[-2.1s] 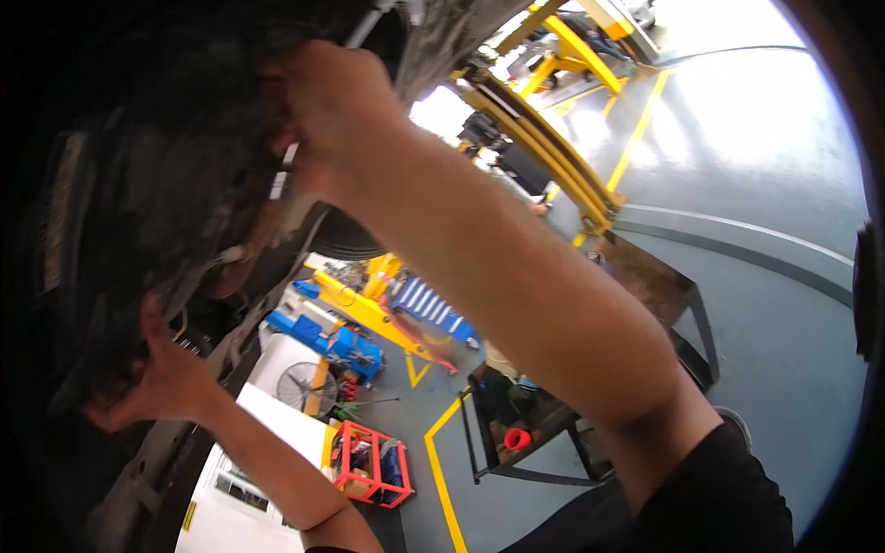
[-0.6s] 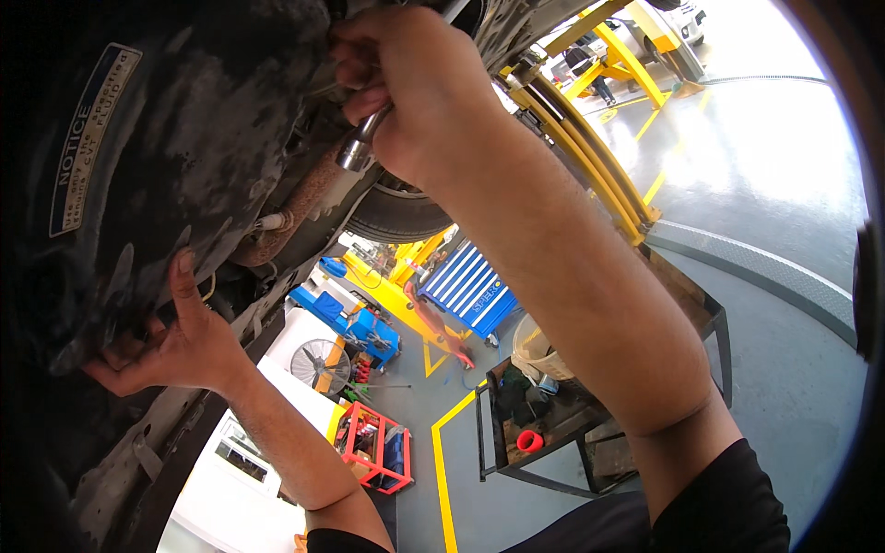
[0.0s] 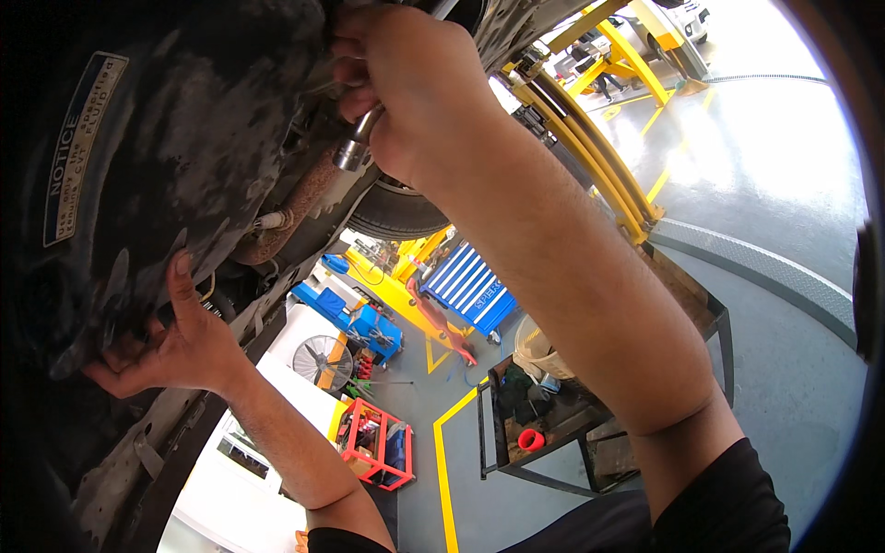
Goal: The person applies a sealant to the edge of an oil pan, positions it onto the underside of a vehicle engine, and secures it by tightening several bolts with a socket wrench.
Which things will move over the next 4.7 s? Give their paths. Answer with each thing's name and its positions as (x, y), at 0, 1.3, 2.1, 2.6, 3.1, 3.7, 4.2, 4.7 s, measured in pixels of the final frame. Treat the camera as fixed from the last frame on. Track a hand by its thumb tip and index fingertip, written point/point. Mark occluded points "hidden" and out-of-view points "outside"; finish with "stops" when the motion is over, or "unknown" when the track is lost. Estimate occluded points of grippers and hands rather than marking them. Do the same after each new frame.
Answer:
chrome socket wrench with extension bar: (386, 88) (425, 79) (442, 108) (430, 93) (426, 96) (422, 100) (418, 86) (418, 93)
left hand: (185, 249)/(88, 343) (187, 245)/(89, 339) (317, 125)/(351, 96) (360, 35)/(386, 33) (360, 16)/(395, 13) (369, 45)/(385, 42) (371, 45)/(384, 39) (381, 50)/(391, 45)
right hand: (351, 15)/(340, 30) (425, 103)/(419, 68) (404, 81)/(410, 99) (445, 145)/(473, 136) (455, 131)/(461, 107) (427, 131)/(426, 124) (420, 123)/(414, 122) (415, 135)/(433, 113)

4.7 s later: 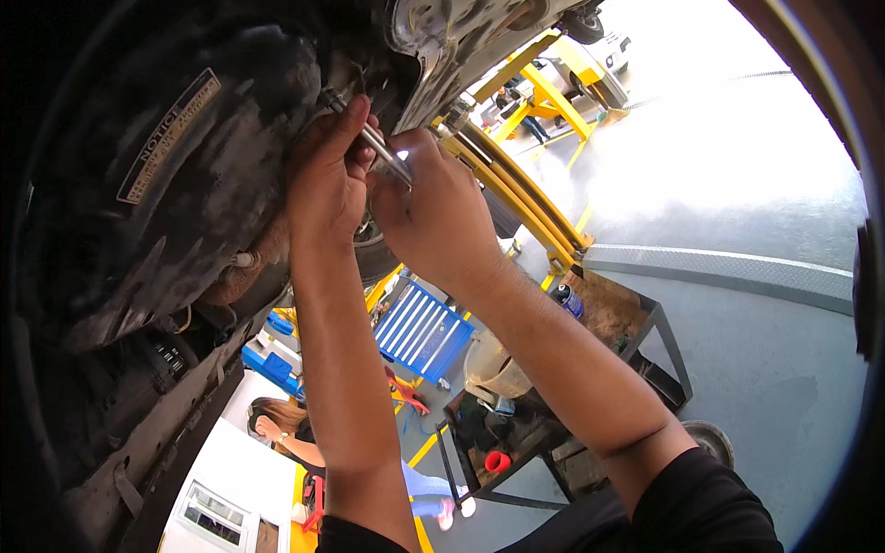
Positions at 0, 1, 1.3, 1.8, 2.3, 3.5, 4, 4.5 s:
chrome socket wrench with extension bar: (378, 145) (635, 412) (657, 441) (567, 448) (532, 433) (534, 443) (602, 450) (635, 424)
small red plastic cup: (498, 462) (498, 462) (498, 462) (505, 452) (531, 453) (508, 433) stops
left hand: (350, 111)/(356, 106) (398, 215)/(414, 218) (463, 439)/(461, 433) (511, 454)/(492, 440) (501, 459)/(515, 451) (526, 450)/(532, 446) (590, 458)/(600, 452) (612, 442)/(620, 437)
right hand: (378, 175)/(390, 160) (471, 221)/(464, 192) (656, 447)/(661, 445) (560, 449)/(557, 452) (529, 437)/(523, 444) (536, 453)/(542, 449) (600, 463)/(608, 454) (615, 438)/(623, 436)

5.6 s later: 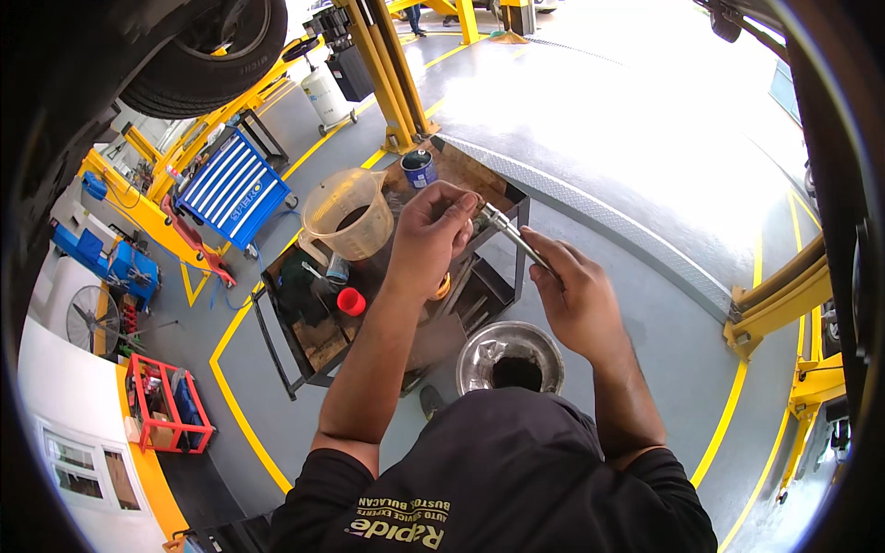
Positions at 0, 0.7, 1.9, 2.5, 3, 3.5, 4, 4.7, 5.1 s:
chrome socket wrench with extension bar: (523, 243) (514, 115) hidden hidden hidden hidden hidden hidden hidden
small metal bolt: (480, 202) (480, 33) hidden hidden hidden hidden hidden hidden hidden
left hand: (471, 195)/(469, 204) (480, 45)/(486, 53) unknown
right hand: (540, 269)/(531, 231) (520, 157)/(517, 117) outside outside outside unknown

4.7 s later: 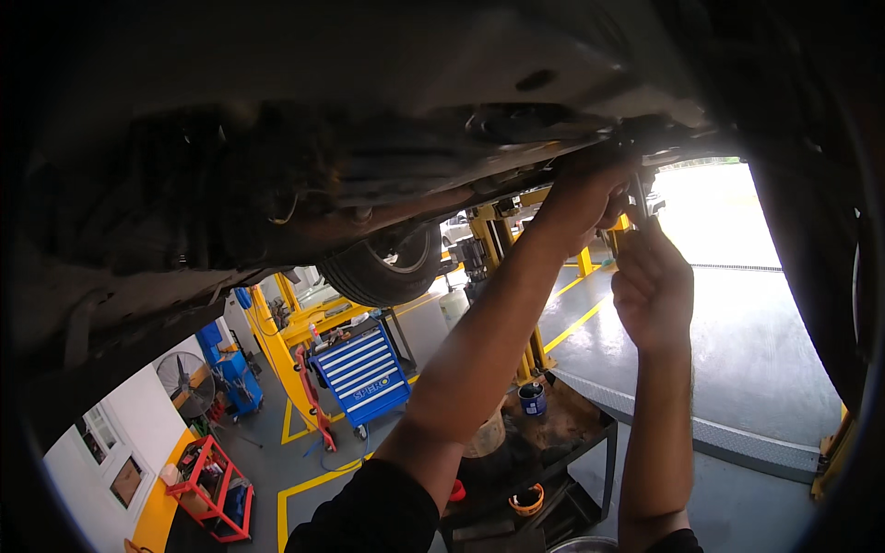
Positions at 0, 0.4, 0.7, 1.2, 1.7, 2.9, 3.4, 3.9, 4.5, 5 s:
chrome socket wrench with extension bar: (637, 196) (642, 197) (634, 185) (636, 188) (628, 199) (542, 489) (556, 478) (588, 298) (629, 177) (639, 191)
small metal bolt: hidden hidden hidden hidden hidden (515, 471) (533, 456) (569, 250) hidden hidden
left hand: (639, 159)/(636, 173) (642, 159)/(639, 164) (637, 157)/(634, 166) (602, 159)/(612, 177) (542, 434)/(550, 435) (504, 477)/(509, 468) (523, 454)/(523, 460) (574, 265)/(580, 280) (619, 147)/(625, 161) (620, 135)/(629, 149)
right hand: (654, 225)/(637, 216) (658, 220)/(637, 211) (633, 217)/(640, 205) (654, 207)/(633, 211) (611, 258)/(603, 239) (563, 508)/(560, 502) (567, 497)/(560, 493) (606, 342)/(598, 336) (637, 218)/(625, 214) (654, 207)/(626, 211)

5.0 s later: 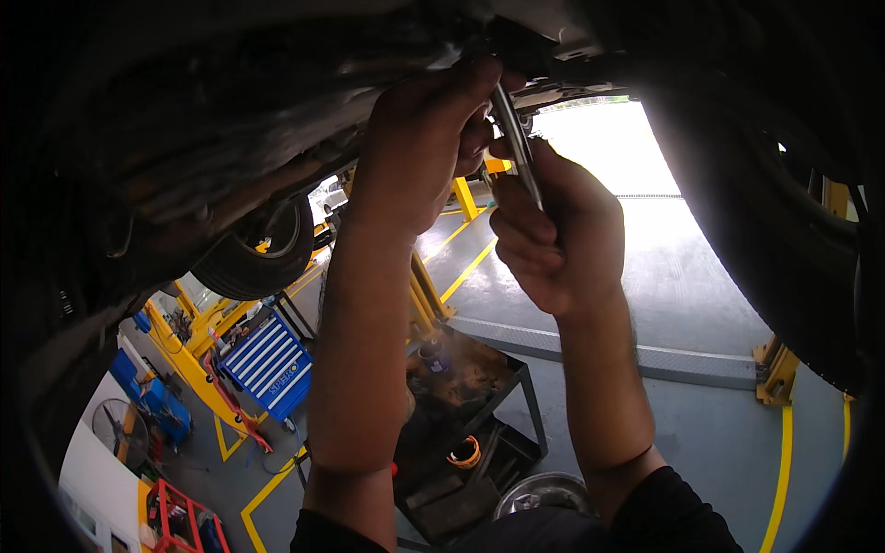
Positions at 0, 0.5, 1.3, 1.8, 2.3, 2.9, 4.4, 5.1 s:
chrome socket wrench with extension bar: (513, 135) (516, 144) (507, 137) (507, 136) (497, 132) (496, 149) (518, 142) (505, 134)
left hand: (483, 67)/(498, 85) (495, 60)/(505, 86) (485, 54)/(506, 73) (484, 56)/(500, 76) (495, 63)/(507, 82) (483, 62)/(499, 85) (512, 77)/(517, 97) (497, 71)/(500, 91)
right hand: (535, 154)/(496, 162) (531, 182)/(509, 193) (505, 172)/(499, 163) (519, 160)/(503, 149) (519, 159)/(498, 149) (511, 174)/(498, 169) (531, 150)/(521, 146) (529, 144)/(503, 153)

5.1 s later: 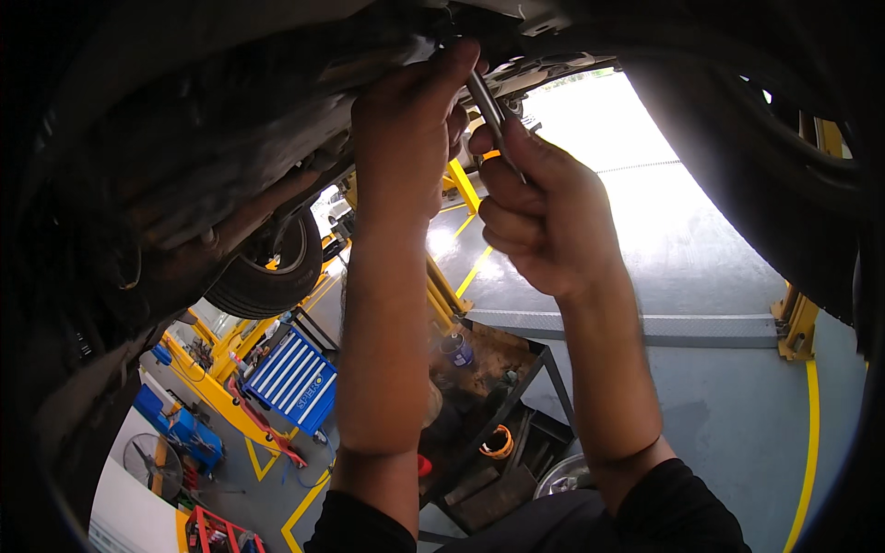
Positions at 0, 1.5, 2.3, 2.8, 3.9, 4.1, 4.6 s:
chrome socket wrench with extension bar: (491, 113) (495, 108) (490, 108) (492, 112) (524, 330) (538, 421) (561, 420)
left hand: (473, 54)/(479, 74) (459, 37)/(477, 59) (446, 39)/(474, 55) (457, 42)/(484, 59) (485, 343)/(498, 346) (501, 425)/(510, 420) (517, 415)/(524, 408)
right hand: (515, 120)/(491, 133) (517, 123)/(476, 140) (512, 126)/(491, 137) (508, 128)/(481, 140) (552, 354)/(545, 369) (554, 429)/(551, 438) (579, 436)/(574, 451)

